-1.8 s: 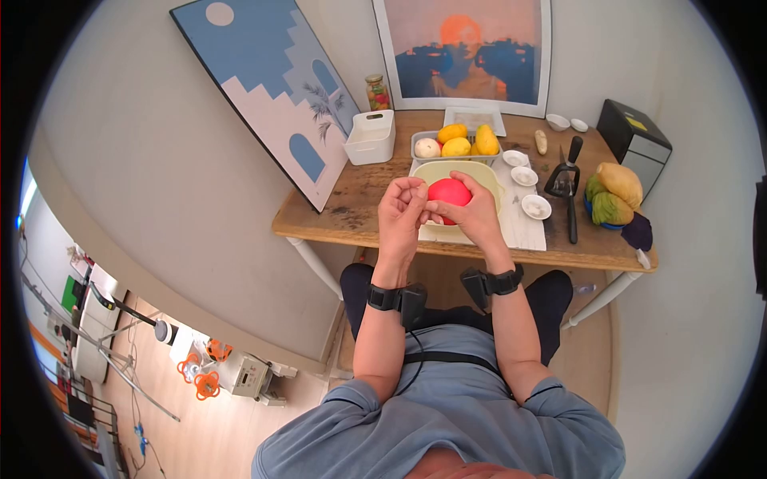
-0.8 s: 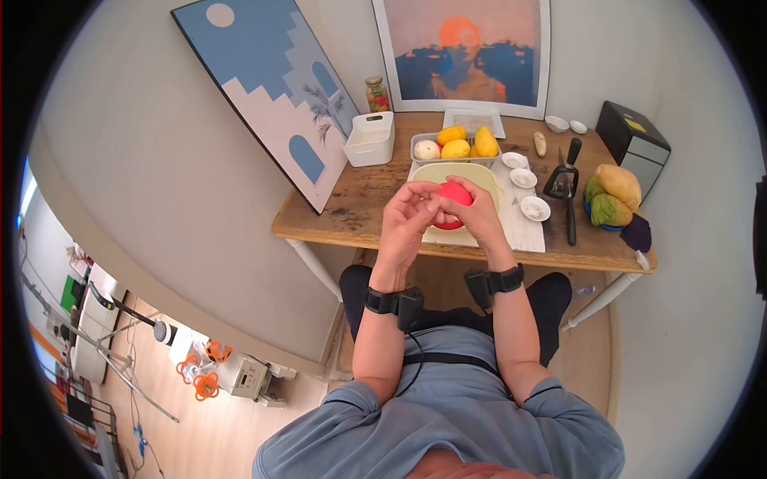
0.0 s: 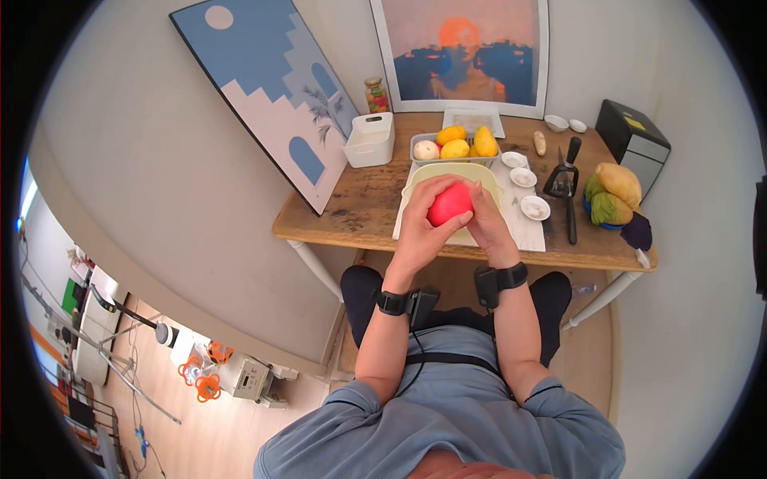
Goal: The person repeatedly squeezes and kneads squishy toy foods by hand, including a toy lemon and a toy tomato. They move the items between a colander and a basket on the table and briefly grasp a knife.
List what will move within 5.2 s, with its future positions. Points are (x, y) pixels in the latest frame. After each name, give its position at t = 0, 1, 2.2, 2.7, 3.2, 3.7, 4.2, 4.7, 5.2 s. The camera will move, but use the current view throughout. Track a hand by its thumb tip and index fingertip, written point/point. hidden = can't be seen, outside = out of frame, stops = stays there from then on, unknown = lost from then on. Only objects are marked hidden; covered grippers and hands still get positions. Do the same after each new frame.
red squishy toy tomato: (451, 204) (432, 201) (425, 202) (408, 197) (448, 190) (418, 206) (422, 192) (435, 183) (424, 184)
left hand: (466, 214)/(457, 180) (410, 182)/(419, 171) (446, 196)/(419, 177) (389, 186)/(391, 176) (439, 191)/(431, 173) (411, 186)/(411, 172) (387, 183)/(402, 168) (445, 199)/(412, 156) (434, 192)/(404, 161)
right hand: (479, 180)/(446, 177) (494, 239)/(439, 172) (446, 184)/(435, 216) (410, 224)/(421, 182) (471, 171)/(458, 165) (444, 188)/(432, 206) (418, 215)/(435, 170) (469, 173)/(447, 197) (451, 185)/(450, 175)

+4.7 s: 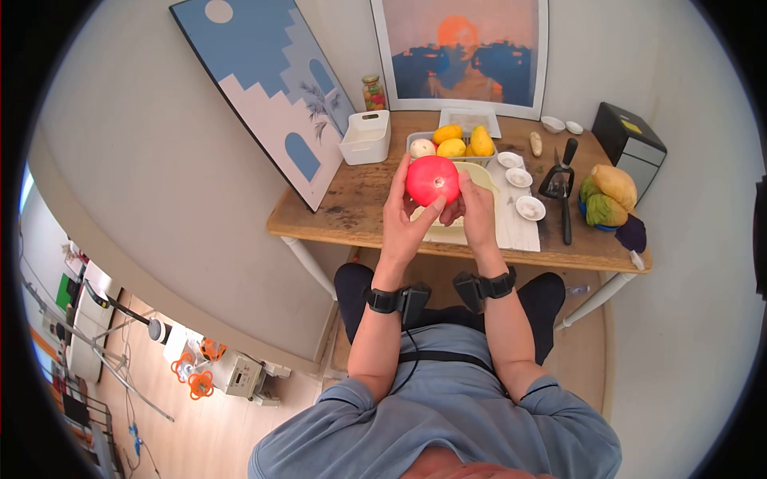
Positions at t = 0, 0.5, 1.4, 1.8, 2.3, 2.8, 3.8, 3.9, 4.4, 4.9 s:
red squishy toy tomato: (433, 181) (422, 181) (447, 194) (435, 196) (405, 192) (446, 177) (419, 196) stops
left hand: (442, 197)/(410, 154) (431, 189)/(402, 158) (449, 198)/(443, 188) (447, 197)/(426, 170) (399, 176)/(384, 173) (433, 185)/(434, 181) (382, 175)/(412, 174) (381, 176)/(414, 182) (409, 178)/(420, 179) (383, 173)/(410, 171)
right hand: (467, 171)/(443, 195) (448, 183)/(447, 173) (469, 172)/(450, 190) (467, 172)/(448, 202) (420, 212)/(424, 172) (462, 175)/(453, 168) (412, 232)/(430, 164) (412, 232)/(433, 164) (422, 216)/(434, 160) (415, 220)/(440, 161)

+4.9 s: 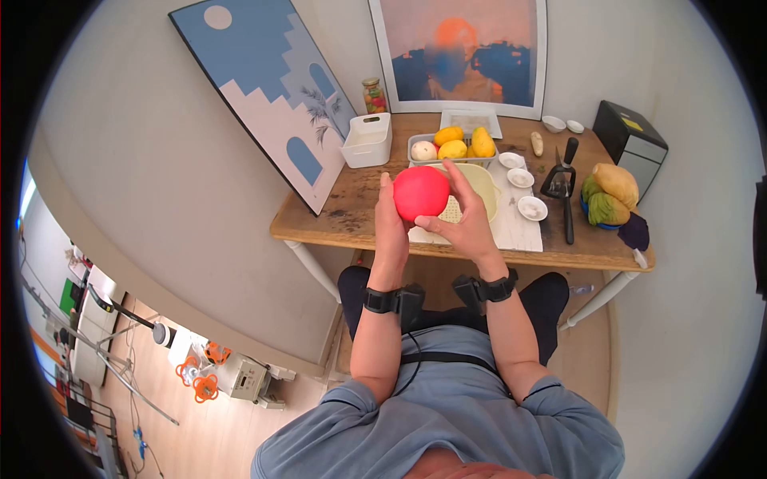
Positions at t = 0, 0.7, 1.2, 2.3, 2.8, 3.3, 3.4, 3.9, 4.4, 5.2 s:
red squishy toy tomato: (421, 194) (416, 192) (426, 185) (428, 183) (414, 194) (416, 197) (420, 197) (423, 183) (426, 189) (450, 179)
left hand: (383, 176)/(410, 174) (398, 181)/(406, 173) (396, 181)/(408, 166) (415, 183)/(413, 169) (388, 180)/(397, 173) (405, 185)/(402, 165) (407, 184)/(405, 161) (407, 184)/(413, 170) (422, 194)/(406, 164) (432, 189)/(446, 175)
right hand: (415, 222)/(440, 163) (416, 229)/(424, 171) (422, 213)/(437, 164) (420, 213)/(437, 162) (428, 207)/(434, 182) (408, 226)/(428, 166) (408, 228)/(431, 165) (421, 210)/(444, 166) (440, 192)/(448, 169) (454, 189)/(474, 161)

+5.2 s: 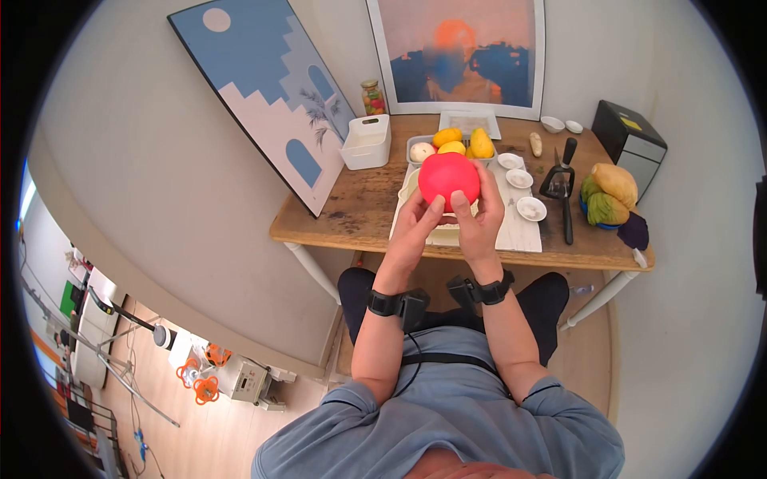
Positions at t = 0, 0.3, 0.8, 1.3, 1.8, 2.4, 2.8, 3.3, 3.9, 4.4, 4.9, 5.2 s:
red squishy toy tomato: (448, 181) (422, 192) (432, 194) (424, 195) (417, 202) (434, 188) (425, 185) (422, 188) (426, 185) (425, 183) (424, 186) (422, 194)
left hand: (430, 190)/(444, 176) (389, 180)/(408, 163) (397, 183)/(414, 176) (401, 182)/(419, 170) (378, 182)/(409, 175) (405, 187)/(431, 174) (429, 200)/(404, 161) (437, 217)/(399, 157) (414, 212)/(403, 162) (414, 210)/(407, 170) (400, 203)/(391, 170) (394, 197)/(386, 168)
right hand: (452, 191)/(472, 163) (428, 204)/(454, 164) (415, 221)/(442, 163) (434, 200)/(451, 176) (409, 229)/(423, 175) (428, 207)/(462, 171) (432, 200)/(451, 165) (425, 203)/(449, 164) (424, 203)/(449, 164) (425, 206)/(444, 164) (439, 206)/(444, 165) (431, 211)/(437, 168)

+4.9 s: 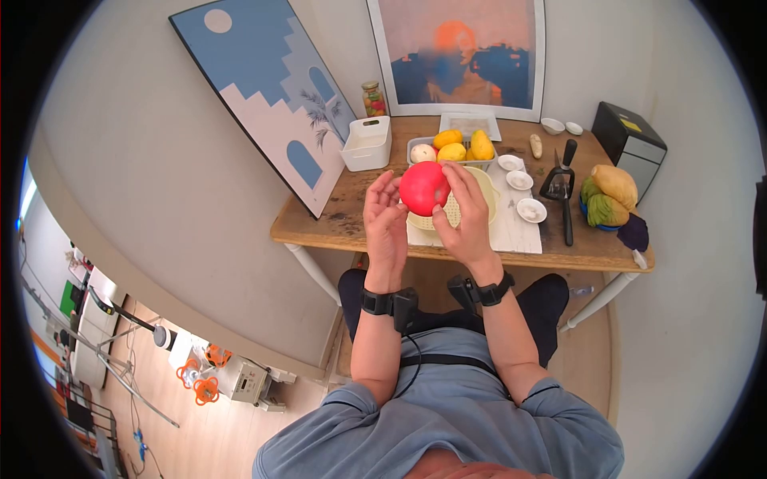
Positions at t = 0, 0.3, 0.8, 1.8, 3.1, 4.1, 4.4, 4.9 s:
red squishy toy tomato: (424, 188) (423, 195) (422, 187) (431, 232) (439, 212) (380, 229) (396, 206) (381, 202)
left hand: (400, 205)/(392, 172) (395, 199)/(387, 169) (387, 185)/(402, 179) (393, 190)/(422, 185) (408, 192)/(435, 172) (335, 195)/(366, 161) (355, 202)/(388, 164) (333, 197)/(360, 157)
right hand: (440, 208)/(444, 167) (431, 213)/(438, 170) (431, 211)/(441, 171) (416, 227)/(415, 207) (439, 199)/(449, 166) (351, 273)/(365, 214) (369, 202)/(381, 146) (365, 195)/(365, 162)

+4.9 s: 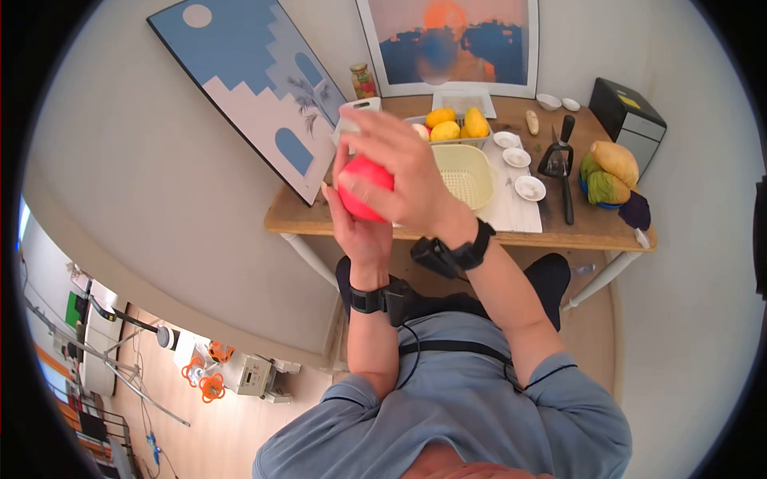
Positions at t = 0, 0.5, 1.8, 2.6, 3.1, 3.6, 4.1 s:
red squishy toy tomato: (367, 189) (365, 190) (440, 109) (466, 135) (461, 138) (456, 137) (455, 134)
left hand: (316, 187)/(344, 143) (311, 187)/(337, 135) (449, 103)/(442, 78) (452, 114)/(472, 113) (460, 130)/(458, 109) (463, 135)/(459, 103) (449, 119)/(446, 105)
right hand: (348, 183)/(347, 148) (353, 185)/(347, 152) (463, 109)/(451, 90) (464, 141)/(468, 118) (477, 110)/(464, 101) (469, 109)/(453, 110) (449, 120)/(452, 107)

